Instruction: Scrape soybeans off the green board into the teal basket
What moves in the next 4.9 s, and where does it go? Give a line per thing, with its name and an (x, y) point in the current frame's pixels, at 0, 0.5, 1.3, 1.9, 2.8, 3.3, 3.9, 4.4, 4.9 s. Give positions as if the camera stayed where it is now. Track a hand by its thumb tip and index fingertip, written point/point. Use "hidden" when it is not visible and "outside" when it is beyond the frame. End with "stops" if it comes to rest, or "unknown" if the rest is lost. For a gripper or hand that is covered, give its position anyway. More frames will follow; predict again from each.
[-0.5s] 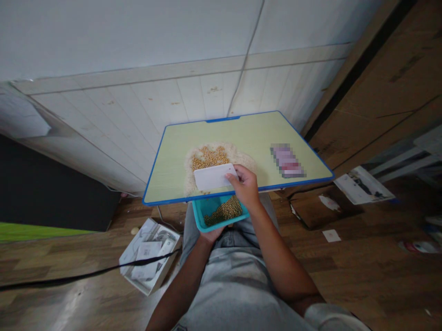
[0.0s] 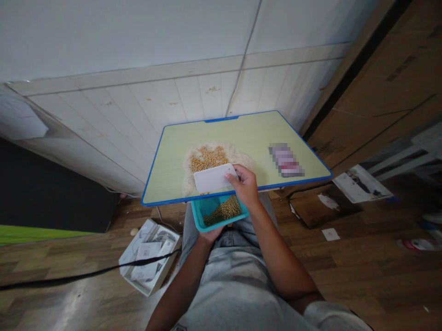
white plastic scraper: (215, 177) (217, 179) (238, 165) (237, 170) (245, 158) (242, 158) (236, 161) (234, 163) (232, 164)
right hand: (224, 175)/(224, 173) (227, 175)/(227, 173) (246, 169)/(251, 167) (245, 174)/(245, 162) (251, 165)/(252, 155) (248, 164)/(249, 153) (244, 167)/(242, 156) (241, 168)/(239, 157) (240, 169)/(237, 159)

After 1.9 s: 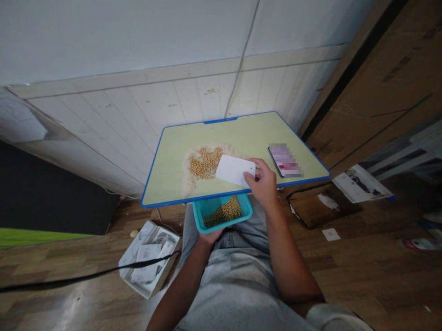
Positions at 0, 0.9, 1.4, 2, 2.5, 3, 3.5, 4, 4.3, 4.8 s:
white plastic scraper: (235, 171) (244, 160) (241, 159) (235, 162) (233, 164) (231, 165) (231, 166) (229, 167) (230, 169) (228, 175)
right hand: (244, 175)/(244, 163) (250, 167)/(251, 156) (247, 165)/(247, 154) (243, 168)/(240, 157) (240, 169)/(238, 159) (238, 170)/(236, 160) (238, 171)/(236, 161) (238, 172)/(235, 162) (239, 172)/(237, 162) (237, 176)/(233, 166)

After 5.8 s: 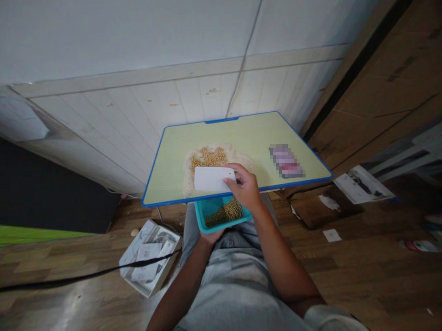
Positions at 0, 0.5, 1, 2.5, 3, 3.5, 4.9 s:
white plastic scraper: (215, 179) (215, 167) (213, 167) (210, 171) (212, 173) (215, 176) (223, 178)
right hand: (224, 180)/(221, 168) (223, 170)/(220, 159) (222, 170)/(217, 159) (220, 170)/(215, 162) (222, 172)/(217, 165) (224, 175)/(219, 167) (232, 177)/(229, 168)

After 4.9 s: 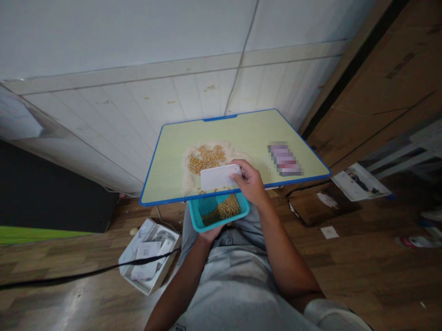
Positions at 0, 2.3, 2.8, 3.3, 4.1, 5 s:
white plastic scraper: (221, 177) (214, 180) (216, 181) (230, 167) (239, 159) (233, 164)
right hand: (230, 176)/(227, 167) (223, 178)/(219, 169) (226, 177)/(223, 169) (238, 169)/(241, 161) (245, 165)/(248, 156) (240, 169)/(241, 159)

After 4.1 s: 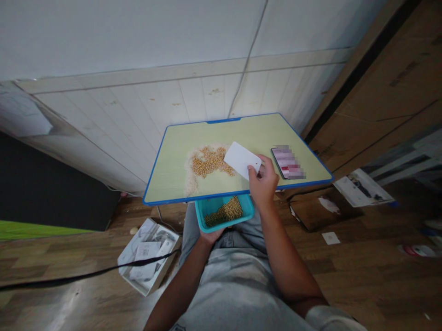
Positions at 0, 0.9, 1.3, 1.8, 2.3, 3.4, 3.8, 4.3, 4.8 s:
white plastic scraper: (242, 161) (237, 166) (233, 169) (232, 173) (232, 177) (231, 179) (219, 179) (215, 173) (221, 177)
right hand: (248, 167)/(251, 159) (243, 171)/(245, 161) (242, 172)/(242, 163) (241, 174)/(240, 165) (241, 176)/(240, 166) (239, 178)/(238, 168) (227, 179)/(227, 169) (223, 173)/(221, 164) (229, 175)/(227, 166)

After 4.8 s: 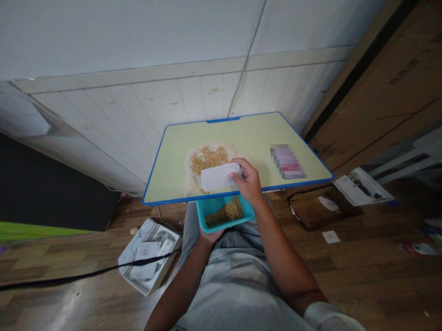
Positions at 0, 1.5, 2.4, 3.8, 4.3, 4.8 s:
white plastic scraper: (221, 177) (221, 180) (224, 182) (216, 183) (224, 174) (236, 176)
right hand: (229, 175)/(227, 165) (230, 177)/(228, 168) (233, 180)/(231, 172) (224, 180)/(222, 172) (232, 176)/(231, 166) (244, 175)/(244, 165)

